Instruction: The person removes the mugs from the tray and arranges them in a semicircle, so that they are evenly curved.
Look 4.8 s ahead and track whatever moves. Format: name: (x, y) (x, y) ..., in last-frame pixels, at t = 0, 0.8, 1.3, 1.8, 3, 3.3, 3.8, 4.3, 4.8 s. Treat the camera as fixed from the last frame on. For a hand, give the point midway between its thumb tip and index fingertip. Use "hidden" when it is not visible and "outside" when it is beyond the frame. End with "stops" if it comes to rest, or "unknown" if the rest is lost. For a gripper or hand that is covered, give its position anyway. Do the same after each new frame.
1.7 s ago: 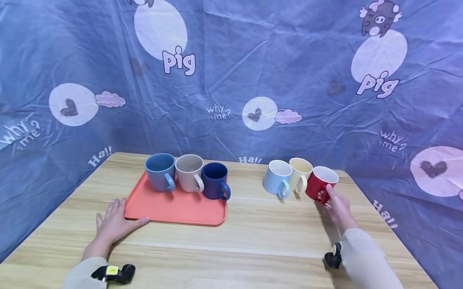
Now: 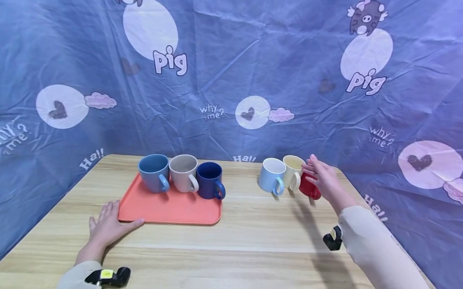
right hand: (314, 159) (271, 159) (250, 172) (233, 181) (219, 185) stops

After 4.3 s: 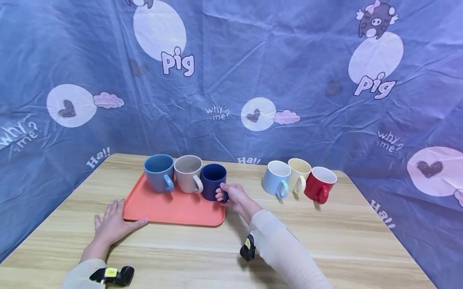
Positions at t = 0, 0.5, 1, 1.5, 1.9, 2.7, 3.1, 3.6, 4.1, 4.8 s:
navy blue mug: (214, 181) (215, 179) (230, 177) (248, 183) (254, 187) (262, 189) stops
right hand: (221, 189) (224, 188) (240, 185) (259, 192) (266, 196) (274, 198) (277, 198) (277, 197) (277, 197) (293, 182)

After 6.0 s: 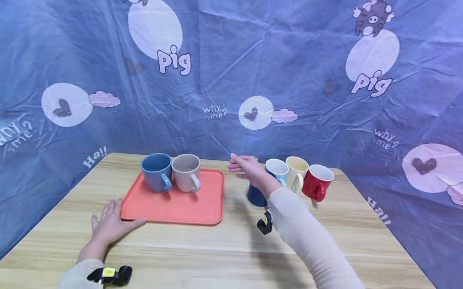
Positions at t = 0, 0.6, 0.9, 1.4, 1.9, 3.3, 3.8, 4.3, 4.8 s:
light grey mug: (187, 173) (187, 173) (187, 173) (186, 172) (187, 173) (189, 183) (191, 184) (202, 183) (223, 192)
right hand: (234, 160) (207, 172) (200, 174) (195, 178) (192, 182) (193, 192) (199, 194) (213, 196) (235, 205)

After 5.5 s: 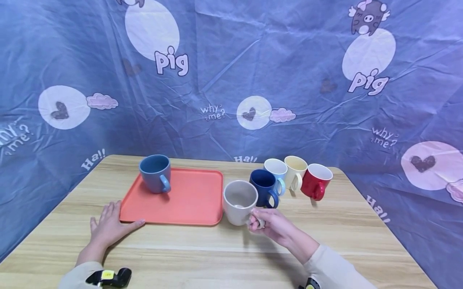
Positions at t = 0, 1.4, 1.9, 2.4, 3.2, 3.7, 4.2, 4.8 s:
light grey mug: (239, 202) (259, 205) stops
right hand: (256, 217) (278, 222) (278, 221) (277, 218) (294, 197) (272, 170) (237, 158) (197, 159)

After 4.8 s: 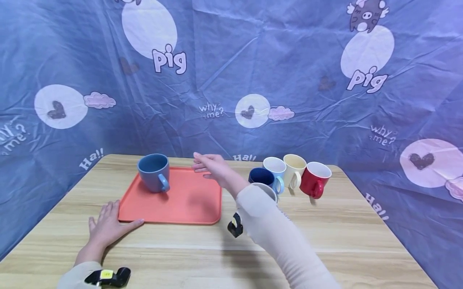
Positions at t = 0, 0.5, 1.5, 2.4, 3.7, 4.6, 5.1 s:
large teal-blue mug: (154, 173) (154, 173) (154, 172) (158, 177) (166, 189) (183, 168) (211, 151)
right hand: (196, 158) (180, 168) (165, 179) (167, 185) (171, 200) (190, 177) (217, 160)

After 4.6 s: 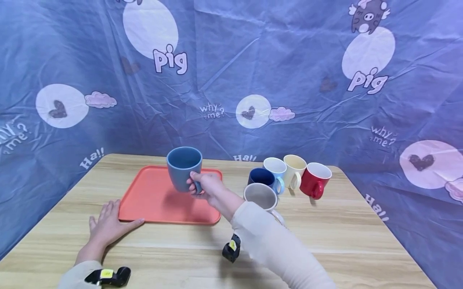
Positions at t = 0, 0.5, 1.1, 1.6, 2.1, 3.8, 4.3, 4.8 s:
large teal-blue mug: (184, 169) (212, 152) (253, 141) (282, 138) (308, 140) hidden hidden hidden
right hand: (191, 178) (218, 161) (260, 146) (290, 142) (317, 144) unknown

